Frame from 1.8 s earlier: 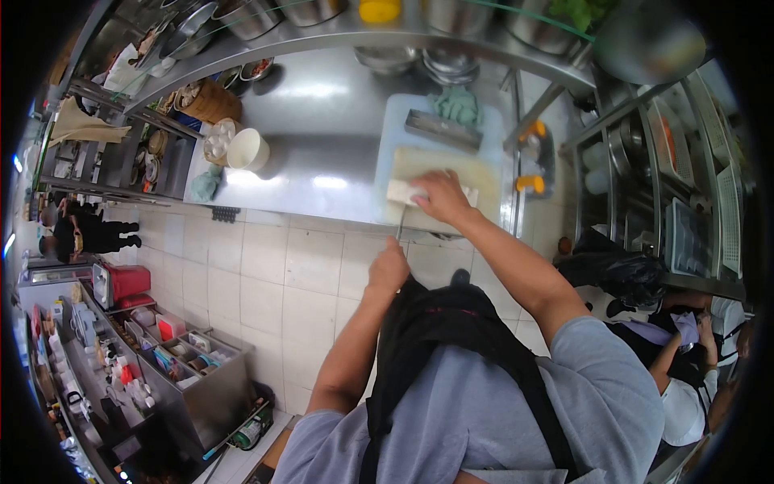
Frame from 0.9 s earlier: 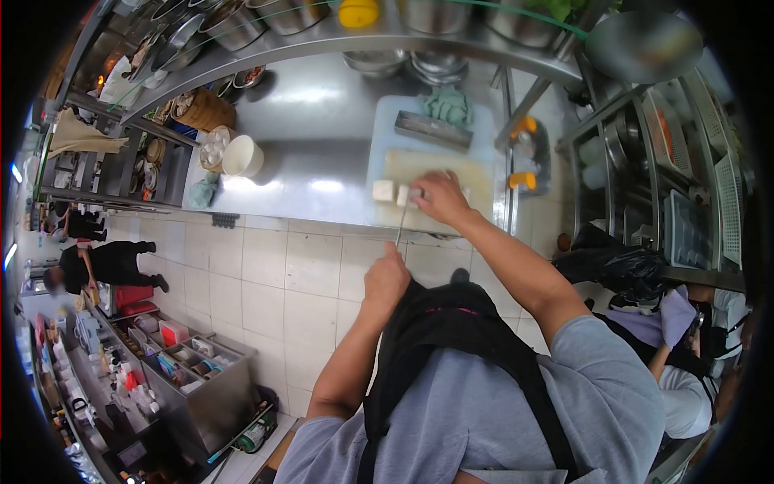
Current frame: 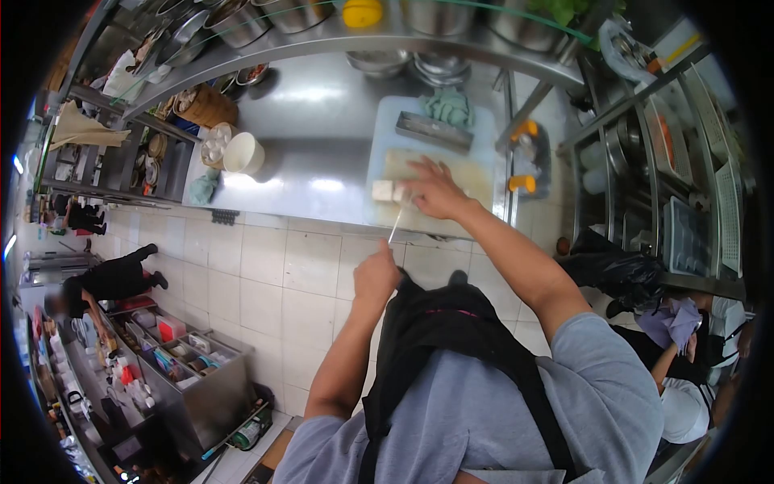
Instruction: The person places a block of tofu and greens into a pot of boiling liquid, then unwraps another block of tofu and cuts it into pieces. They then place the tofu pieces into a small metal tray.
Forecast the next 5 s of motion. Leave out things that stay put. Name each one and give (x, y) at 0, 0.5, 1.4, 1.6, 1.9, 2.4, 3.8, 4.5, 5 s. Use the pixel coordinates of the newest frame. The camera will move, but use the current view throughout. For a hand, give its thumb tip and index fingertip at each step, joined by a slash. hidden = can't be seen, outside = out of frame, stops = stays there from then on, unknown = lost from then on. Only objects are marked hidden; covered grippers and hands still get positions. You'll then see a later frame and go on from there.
black-handled kitchen knife: (394, 227) (365, 224) (382, 216) (384, 215) (384, 216) (374, 213) (366, 140) stops
white tofu piece: hidden hidden hidden hidden hidden hidden (390, 180) (364, 183) (352, 193)
left hand: (393, 252)/(384, 252) (369, 249)/(361, 250) (384, 246)/(376, 245) (384, 248)/(377, 246) (384, 244)/(376, 243) (369, 243)/(359, 241) (391, 192)/(389, 167) (363, 185)/(358, 173) (349, 194)/(349, 181)
right hand: (418, 201)/(404, 181) (408, 209)/(406, 184) (401, 203)/(406, 182) (402, 203)/(406, 184) (400, 201)/(400, 182) (397, 202)/(381, 178) (394, 191)/(388, 163) (399, 189)/(403, 175) (402, 168)/(401, 168)

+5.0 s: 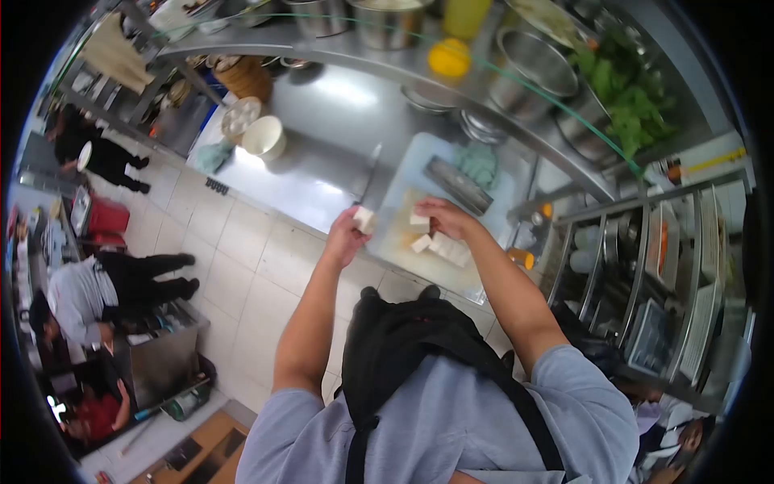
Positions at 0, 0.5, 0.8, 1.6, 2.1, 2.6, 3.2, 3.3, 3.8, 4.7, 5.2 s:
white tofu piece: (364, 219) (449, 167) (455, 167) (471, 169) stops
white tofu piece: (418, 218) (466, 222) (494, 222) (488, 205) (469, 218) (482, 180) hidden hidden hidden (486, 181) (486, 181)
white tofu piece: (421, 212) (470, 217) (496, 218) (495, 206) (494, 219) (509, 229) (509, 234) (508, 233) (495, 188) stops
white tofu piece: (421, 243) (421, 243) (421, 243) (421, 243) (421, 243) (421, 243) (421, 243) (421, 243) (421, 243) (408, 231) (417, 190)
left hand: (361, 220)/(364, 206) (439, 170)/(451, 166) (442, 172)/(449, 172) (474, 221)/(474, 197) (456, 223)/(452, 208) (460, 183)/(470, 173) (463, 184)/(465, 181) (476, 204)/(482, 196) (474, 195)/(480, 181) (415, 241)/(416, 223) (439, 200)/(441, 177)
right hand: (419, 211)/(417, 209) (468, 208)/(461, 205) (494, 214)/(485, 210) (488, 203)/(483, 201) (485, 214)/(482, 210) (498, 230)/(494, 218) (494, 242)/(495, 223) (492, 243)/(495, 221) (493, 234)/(501, 209) (493, 249)/(491, 234) (477, 202)/(481, 198)

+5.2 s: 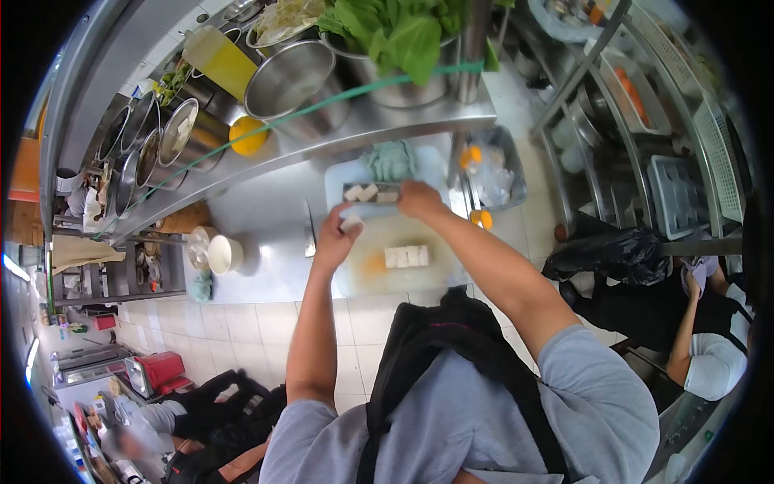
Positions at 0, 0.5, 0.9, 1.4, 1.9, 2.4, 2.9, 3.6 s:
black-handled kitchen knife: (310, 236) (310, 236) (310, 236) (310, 236) (310, 236) (310, 236) (310, 236) (284, 288)
small rectangular metal tray: (376, 194) (372, 193) (384, 193) (384, 194) (390, 199) (270, 258) (262, 219) (257, 224)
crumpled green cloth: (391, 161) (391, 161) (391, 161) (391, 161) (391, 161) (385, 170) (388, 180) (323, 252)
white tofu piece: (350, 224) (339, 239) (391, 190) (386, 199) (269, 208) stops
left hand: (361, 228)/(351, 205) (347, 247)/(341, 230) (390, 196)/(385, 185) (389, 202)/(393, 186) (370, 219)/(370, 192) (285, 277)/(267, 275) (270, 235)/(256, 233) (308, 317)/(299, 309)
right hand: (404, 199)/(408, 191) (397, 197)/(392, 189) (421, 202)/(414, 186) (444, 220)/(438, 206) (413, 157)/(413, 151) (384, 176)/(384, 160) (382, 176)/(386, 163) (313, 239)/(305, 234)

